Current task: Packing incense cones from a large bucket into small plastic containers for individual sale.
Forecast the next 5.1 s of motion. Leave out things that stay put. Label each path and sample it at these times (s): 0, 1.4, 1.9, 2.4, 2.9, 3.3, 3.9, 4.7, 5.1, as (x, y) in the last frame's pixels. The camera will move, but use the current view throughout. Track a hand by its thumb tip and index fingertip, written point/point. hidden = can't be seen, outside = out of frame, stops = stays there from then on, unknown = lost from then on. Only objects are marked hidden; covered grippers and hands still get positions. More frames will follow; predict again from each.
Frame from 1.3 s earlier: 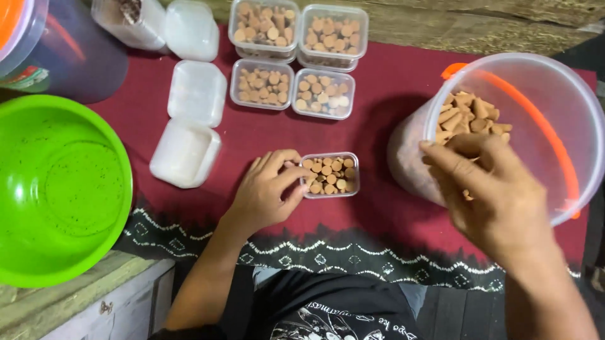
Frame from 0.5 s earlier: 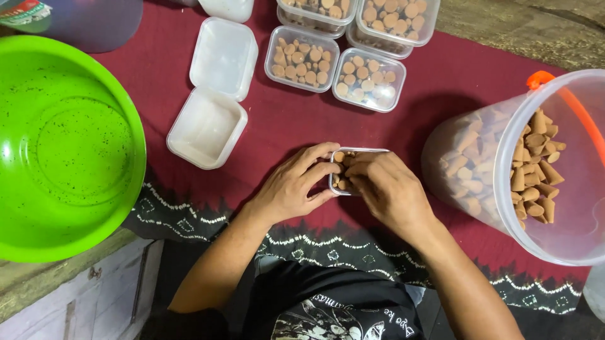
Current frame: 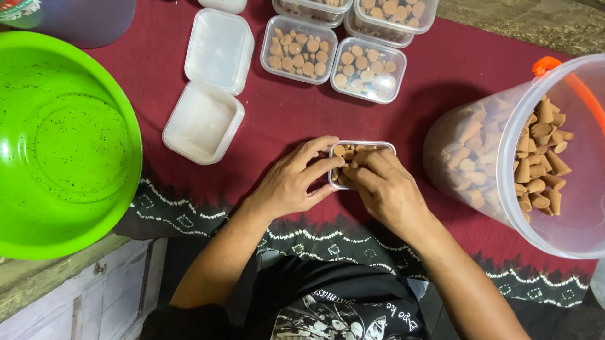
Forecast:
small clear plastic container of incense cones: (360, 164) (360, 164) (360, 164) (360, 164) (360, 164) (360, 164) (360, 164) (340, 172) (341, 172)
left hand: (336, 184)/(346, 161) (340, 185)/(352, 170) (343, 192)/(351, 172) (330, 187)/(338, 183) (323, 186)/(342, 179) (322, 182)/(343, 173) (339, 190)/(353, 159) (314, 194)/(314, 143) (208, 187)/(192, 172)
right hand: (347, 169)/(348, 177) (396, 183)/(388, 173) (359, 170)/(362, 167) (351, 181)/(351, 177) (347, 171)/(342, 163) (350, 171)/(352, 165) (378, 166)/(374, 159) (344, 201)/(361, 145) (366, 177)/(355, 150)

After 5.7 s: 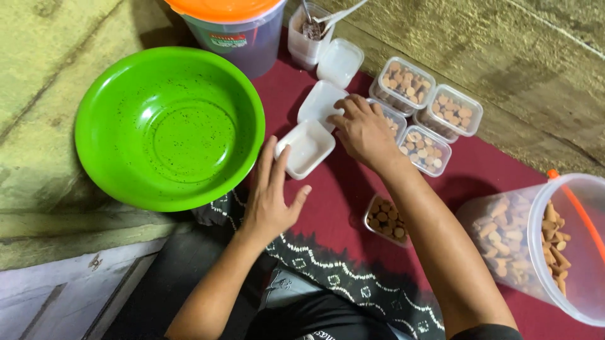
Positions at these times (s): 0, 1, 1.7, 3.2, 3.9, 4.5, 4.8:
clear rectangular plastic lid: (322, 104) (322, 104) (374, 90) (406, 217) (400, 219) stops
left hand: (310, 184)/(288, 146) (301, 100)/(302, 98) (337, 84)/(339, 66) (386, 211)/(397, 204) (380, 207)/(397, 196) (373, 207)/(396, 191) (383, 227)/(396, 191)
right hand: (340, 134)/(333, 123) (352, 108)/(351, 91) (408, 93)/(413, 86) (431, 225)/(431, 214) (424, 225)/(431, 207) (424, 221)/(421, 202) (410, 232)/(423, 200)

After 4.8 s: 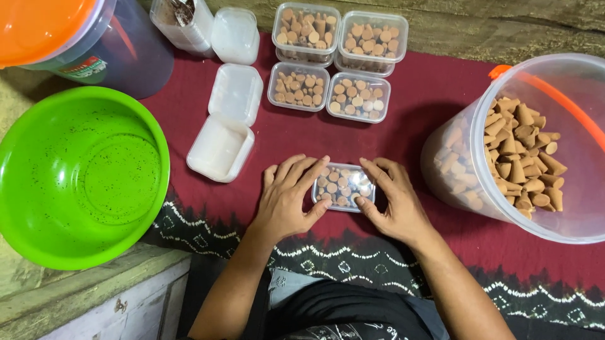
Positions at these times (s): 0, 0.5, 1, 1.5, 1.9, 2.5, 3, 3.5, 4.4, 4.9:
small clear plastic container of incense cones: (343, 188) (344, 189) (352, 185) (350, 159) (357, 160) (358, 175) (356, 178) (357, 175) stops
clear rectangular plastic lid: (343, 187) (345, 187) (353, 185) (351, 158) (358, 159) (359, 174) (357, 177) (358, 174) (354, 174) (356, 169)
left hand: (327, 203)/(327, 159) (327, 201)/(326, 158) (339, 171)/(346, 161) (335, 137)/(342, 138) (337, 138)/(355, 139) (348, 151)/(360, 155) (358, 163)/(361, 156) (357, 181)/(364, 148) (349, 175)/(358, 148) (345, 158)/(358, 146)
right hand: (359, 198)/(360, 159) (355, 210)/(367, 155) (377, 165)/(368, 145) (378, 147)/(368, 132) (396, 141)/(373, 133) (378, 147)/(367, 150) (361, 158)/(361, 143) (357, 180)/(362, 130) (356, 181)/(360, 129) (371, 168)/(361, 134)

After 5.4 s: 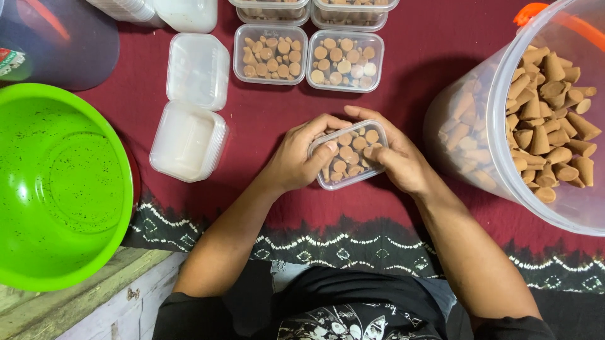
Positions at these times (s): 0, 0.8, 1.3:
small clear plastic container of incense cones: (348, 155) (347, 134) (349, 140)
clear rectangular plastic lid: (348, 154) (347, 133) (349, 138)
left hand: (332, 147)/(348, 128) (332, 127)/(341, 120) (319, 114)/(336, 133)
right hand: (365, 149)/(347, 107) (362, 143)/(357, 95) (386, 117)/(339, 123)

